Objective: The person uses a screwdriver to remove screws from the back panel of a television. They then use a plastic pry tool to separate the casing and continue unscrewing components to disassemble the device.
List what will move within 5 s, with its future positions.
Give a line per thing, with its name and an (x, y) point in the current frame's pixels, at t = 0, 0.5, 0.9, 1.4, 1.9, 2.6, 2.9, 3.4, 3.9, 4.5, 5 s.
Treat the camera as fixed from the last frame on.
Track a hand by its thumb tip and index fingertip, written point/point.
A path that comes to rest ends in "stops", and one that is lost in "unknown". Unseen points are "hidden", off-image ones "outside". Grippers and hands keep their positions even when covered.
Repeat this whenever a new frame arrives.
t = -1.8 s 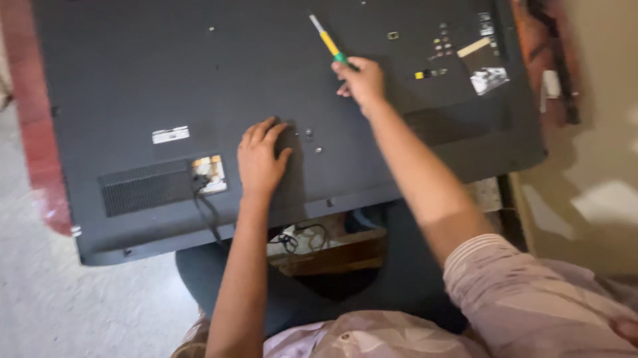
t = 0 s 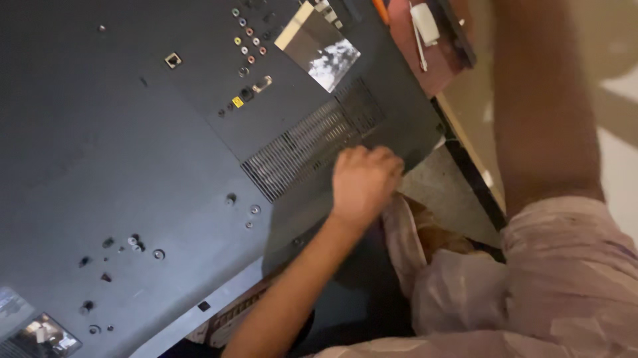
green-handled screwdriver with yellow shaft: hidden (392, 23) outside outside (363, 67) (447, 83) (419, 90) outside (352, 20) (379, 40) (407, 8)
left hand: (396, 171)/(395, 169) (402, 174)/(398, 149) (395, 166)/(393, 145) (244, 166)/(208, 131) (243, 175)/(210, 131) (378, 173)/(368, 134) (397, 162)/(390, 140) (406, 164)/(405, 143) (393, 170)/(393, 147) (386, 167)/(387, 144) (392, 171)/(391, 148)

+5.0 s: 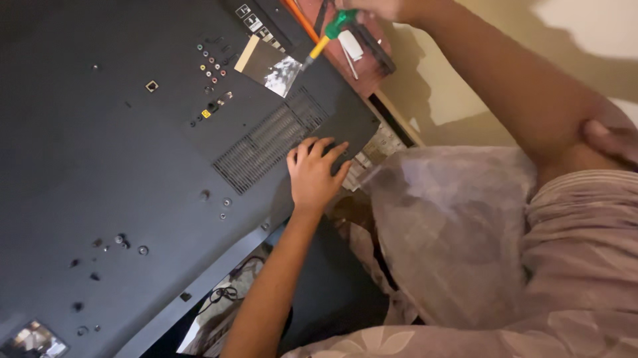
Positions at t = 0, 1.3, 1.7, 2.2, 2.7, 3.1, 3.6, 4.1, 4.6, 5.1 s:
green-handled screwdriver with yellow shaft: (331, 33) (413, 101) (463, 103) (461, 104) (459, 102) (452, 103) (448, 111) (401, 35) (311, 2) (303, 1)
left hand: (348, 165)/(344, 145) (347, 134)/(343, 132) (371, 127)/(365, 123) (368, 115)/(367, 115) (373, 120)/(367, 117) (269, 14)/(264, 10) (278, 15)/(275, 9) (277, 18)/(278, 6) stops
right hand: (330, 3)/(332, 10) (430, 86)/(433, 79) (495, 91)/(487, 92) (497, 94)/(491, 93) (491, 91)/(487, 91) (489, 93)/(482, 97) (483, 105)/(477, 108) (437, 21)/(433, 24) outside outside

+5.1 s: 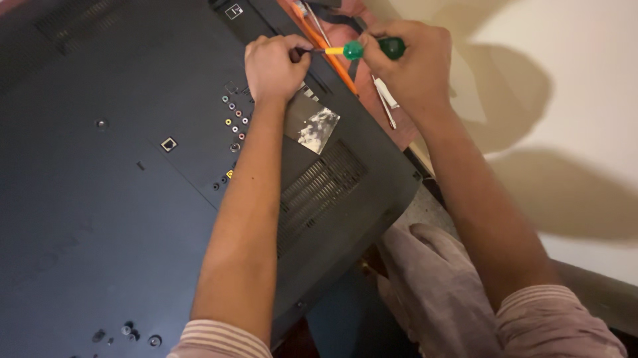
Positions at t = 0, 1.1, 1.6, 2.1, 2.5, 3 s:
green-handled screwdriver with yellow shaft: (351, 50) hidden hidden hidden (344, 32) (336, 32)

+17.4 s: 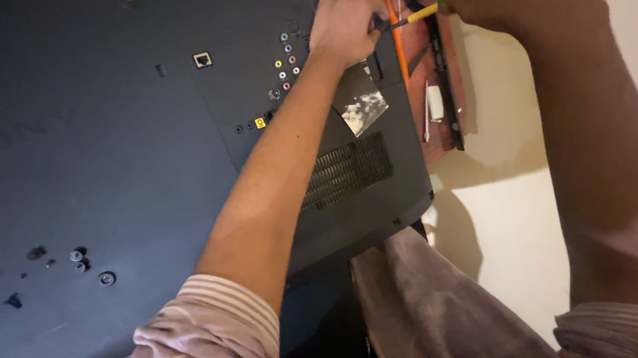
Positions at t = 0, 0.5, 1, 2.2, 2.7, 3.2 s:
green-handled screwdriver with yellow shaft: hidden hidden (444, 10) outside hidden hidden

